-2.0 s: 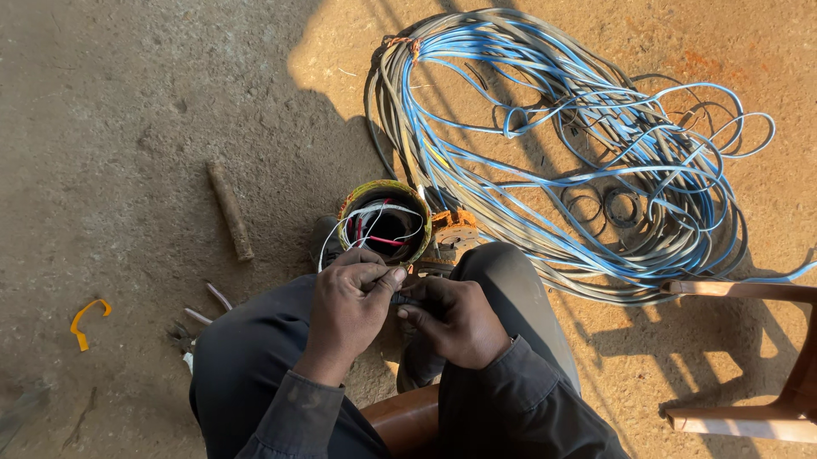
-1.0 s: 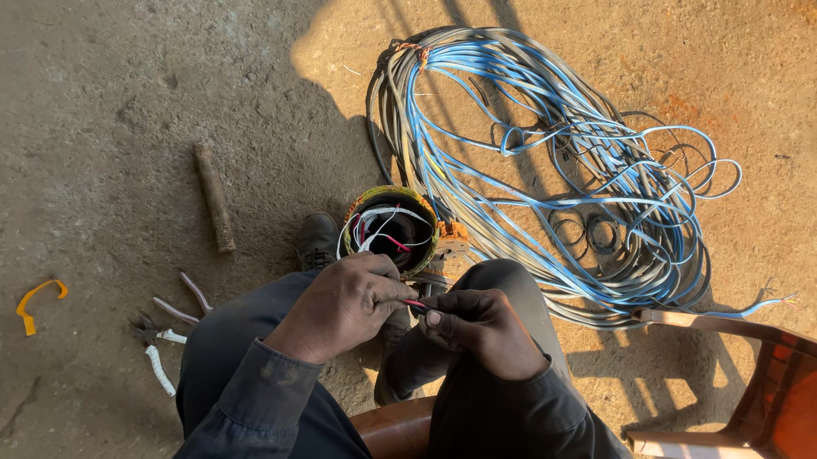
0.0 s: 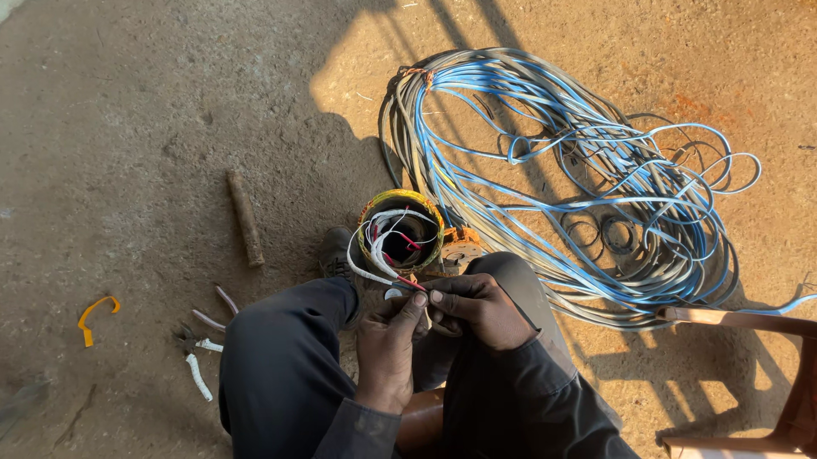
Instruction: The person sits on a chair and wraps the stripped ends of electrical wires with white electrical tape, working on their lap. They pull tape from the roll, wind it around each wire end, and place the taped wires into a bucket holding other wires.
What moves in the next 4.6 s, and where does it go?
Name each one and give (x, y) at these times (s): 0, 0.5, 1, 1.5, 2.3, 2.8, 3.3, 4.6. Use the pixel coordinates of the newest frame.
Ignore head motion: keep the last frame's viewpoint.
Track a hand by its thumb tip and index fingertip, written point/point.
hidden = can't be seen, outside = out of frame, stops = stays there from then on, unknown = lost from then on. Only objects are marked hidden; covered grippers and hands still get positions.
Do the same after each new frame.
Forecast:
grey cable with spliced red and white wires: (415, 287) (428, 268) (426, 282) (420, 286) (411, 291) (420, 276) (431, 260) (410, 300)
left hand: (421, 298)/(426, 302) (402, 320)/(403, 327) (405, 306)/(410, 305) (411, 293)/(420, 294) (413, 286)/(418, 286) (338, 273)/(326, 279) outside outside
right hand: (437, 295)/(421, 294) (447, 283)/(435, 284) (447, 293)/(435, 290) (440, 295)/(426, 296) (431, 314)/(421, 311) unknown

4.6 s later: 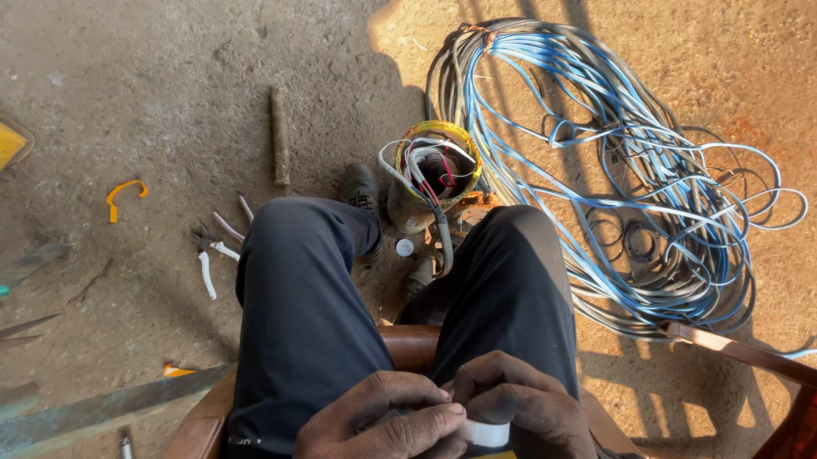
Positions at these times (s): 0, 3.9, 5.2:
roll of white electrical tape: (484, 431) hidden (404, 379)
left hand: (448, 437)/(455, 422) (419, 275)/(415, 277) (390, 372)/(380, 368)
right hand: (491, 447)/(474, 435) (444, 307)/(427, 305) unknown

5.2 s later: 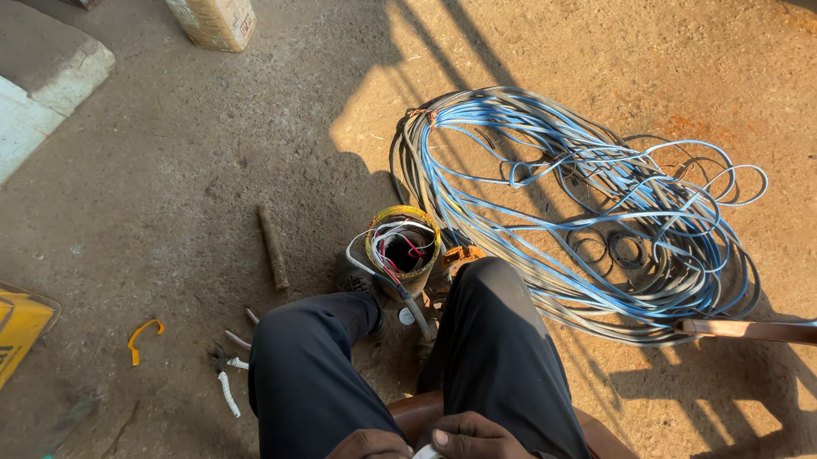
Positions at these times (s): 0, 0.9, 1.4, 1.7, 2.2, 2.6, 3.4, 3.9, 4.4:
roll of white electrical tape: (428, 453) (391, 359) hidden hidden hidden (381, 316) (411, 287) (402, 276) (374, 321)
grey cable with spliced red and white wires: (401, 289) (461, 226) (394, 309) (397, 309) (398, 317) (384, 299) (401, 303) (392, 302) (391, 299)
left hand: (415, 448)/(404, 446) (392, 361)/(388, 353) (390, 329)/(388, 318) (391, 332)/(393, 318) (382, 336)/(398, 318) (375, 312)/(373, 287) (407, 301)/(407, 296) (405, 285)/(383, 296) (378, 339)/(382, 310)

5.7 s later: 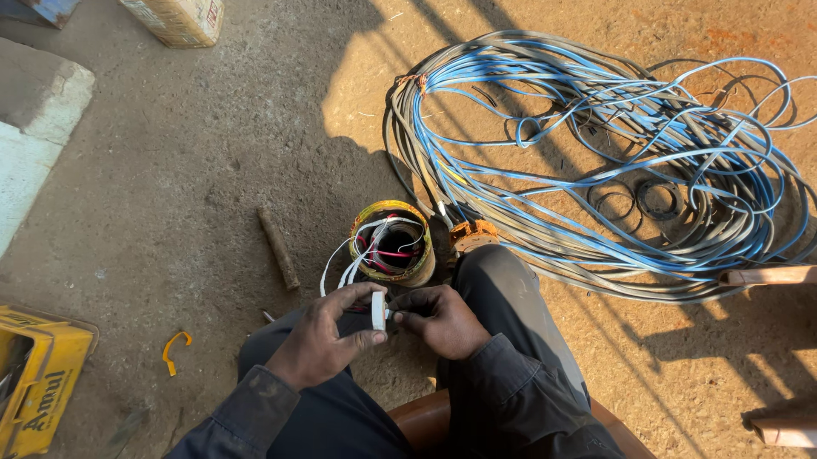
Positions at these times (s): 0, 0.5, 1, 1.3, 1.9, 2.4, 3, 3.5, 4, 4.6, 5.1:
roll of white electrical tape: (378, 311) (376, 304) (389, 281) (382, 279) (386, 325) (403, 273) (402, 303) (410, 297) (413, 311) (464, 276) (450, 270)
grey cable with spliced red and white wires: (387, 314) (382, 318) (388, 310) (390, 314) (394, 315) (408, 303) (417, 288) (412, 294) (420, 291) (455, 297) (453, 299)
left hand: (384, 338)/(380, 296) (382, 334)/(374, 271) (398, 297)/(384, 299) (397, 298)/(387, 294) (394, 345)/(380, 302) (413, 301)/(400, 269) (407, 325)/(408, 284) (413, 319)/(406, 271) (408, 298)/(408, 291) (438, 312)/(431, 299) (444, 288)/(445, 296)
right hand: (397, 320)/(389, 312) (400, 321)/(389, 313) (403, 319)/(395, 312) (406, 322)/(397, 316) (408, 315)/(402, 314) (420, 307)/(411, 301) (427, 293)/(418, 289) (426, 296)/(417, 292) (432, 304)/(430, 301) (455, 306)/(458, 289) (464, 284)/(457, 283)

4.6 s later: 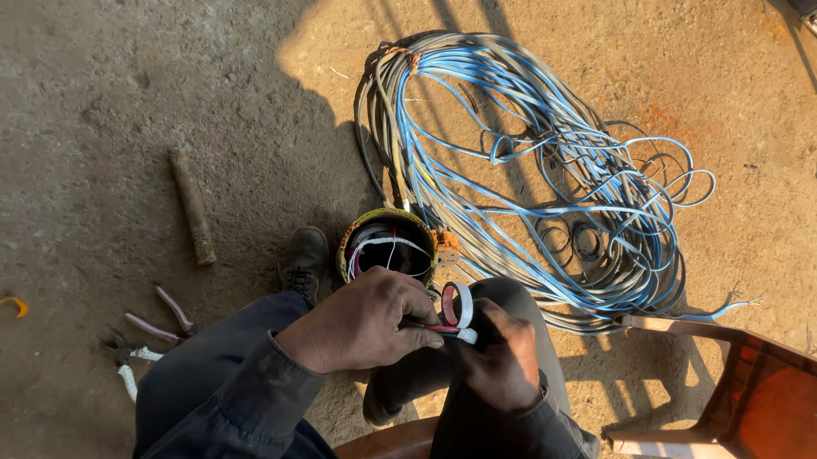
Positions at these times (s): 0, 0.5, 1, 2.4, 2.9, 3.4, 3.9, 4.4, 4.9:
roll of white electrical tape: (457, 305) (449, 300) (459, 296) (432, 365) (444, 291) (457, 294) (448, 303) (444, 284) (434, 341)
grey cable with spliced red and white wires: (449, 330) (448, 332) (445, 319) (437, 332) (433, 317) (452, 313) (445, 319) (446, 322) (448, 313)
left hand: (437, 349)/(425, 329) (450, 324)/(439, 328) (439, 318)/(442, 330) (428, 354)/(436, 345) (436, 322)/(432, 287) (432, 325)/(448, 291) (439, 329)/(436, 316) (468, 303)/(448, 294) (438, 372)/(453, 323)
right hand: (442, 336)/(448, 318) (463, 318)/(446, 311) (461, 327)/(458, 297) (446, 338)/(436, 328) (452, 335)/(446, 327) (451, 326)/(462, 303) (449, 331)/(457, 311) (464, 336)/(472, 319) (448, 323)/(440, 311)

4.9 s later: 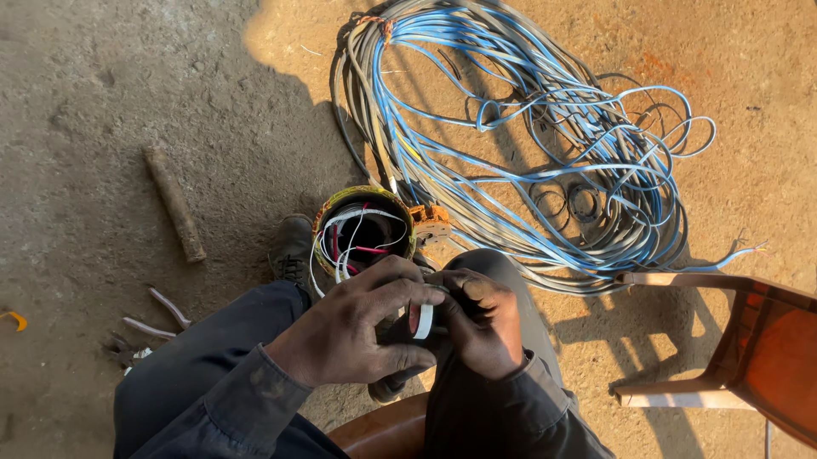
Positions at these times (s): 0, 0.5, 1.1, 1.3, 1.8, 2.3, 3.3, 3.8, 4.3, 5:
roll of white electrical tape: (420, 319) (422, 263) (398, 306) (405, 257) (419, 307) (421, 256) (411, 252) (413, 265) (398, 258) (409, 264)
grey cable with spliced red and white wires: (434, 289) (420, 290) (419, 283) (414, 286) (432, 280) (422, 282) (431, 285) (414, 284) (429, 279) (418, 290)
left hand: (427, 349)/(438, 299) (419, 282)/(413, 231) (424, 319)/(420, 284) (410, 284)/(400, 217) (428, 329)/(431, 276) (431, 288)/(414, 214) (433, 281)/(421, 255) (424, 292)/(410, 264) (424, 285)/(421, 239) (437, 289)/(415, 236)
right hand: (436, 300)/(427, 288) (430, 298)/(425, 291) (431, 289)/(421, 279) (426, 293)/(417, 281) (435, 282)/(425, 274) (438, 287)/(430, 274) (436, 288)/(432, 282) (435, 286)/(425, 275) (436, 288)/(425, 275) (437, 294)/(425, 282)

